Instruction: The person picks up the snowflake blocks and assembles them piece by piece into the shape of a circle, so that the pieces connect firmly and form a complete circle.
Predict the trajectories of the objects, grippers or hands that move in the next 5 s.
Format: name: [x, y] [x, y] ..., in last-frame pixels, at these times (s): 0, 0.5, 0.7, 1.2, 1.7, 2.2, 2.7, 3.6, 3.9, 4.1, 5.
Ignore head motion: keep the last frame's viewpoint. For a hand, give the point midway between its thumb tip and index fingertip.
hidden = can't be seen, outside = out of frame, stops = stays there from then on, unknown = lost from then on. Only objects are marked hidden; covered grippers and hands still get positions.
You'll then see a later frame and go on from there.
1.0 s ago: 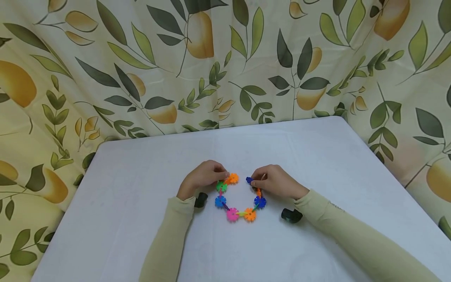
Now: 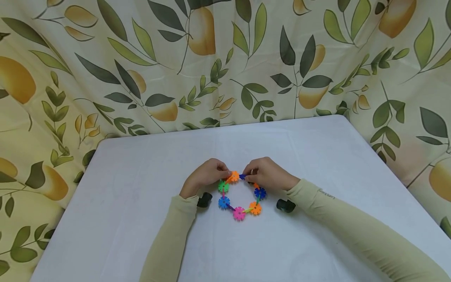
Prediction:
left hand: [238, 175] [237, 177] [237, 178] [237, 178] [237, 178] [239, 178] [234, 176] [240, 208] [241, 208] [241, 206] [233, 188]
right hand: [252, 178] [251, 179] [251, 179] [250, 180] [249, 180] [251, 180] [257, 185] [256, 222] [255, 221] [255, 221] [256, 192]

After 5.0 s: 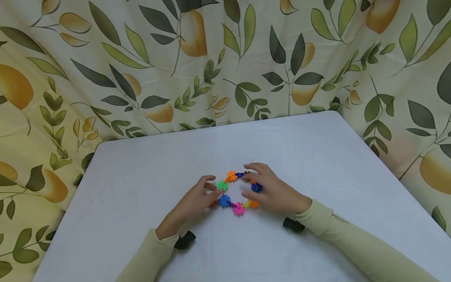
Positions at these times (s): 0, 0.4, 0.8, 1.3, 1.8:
colorful snowflake block ring: [240, 193] [240, 192] [237, 185] [235, 165] [231, 155]
left hand: [228, 185] [227, 189] [226, 181] [226, 157] [225, 145]
right hand: [251, 188] [258, 174] [258, 169] [259, 157] [255, 154]

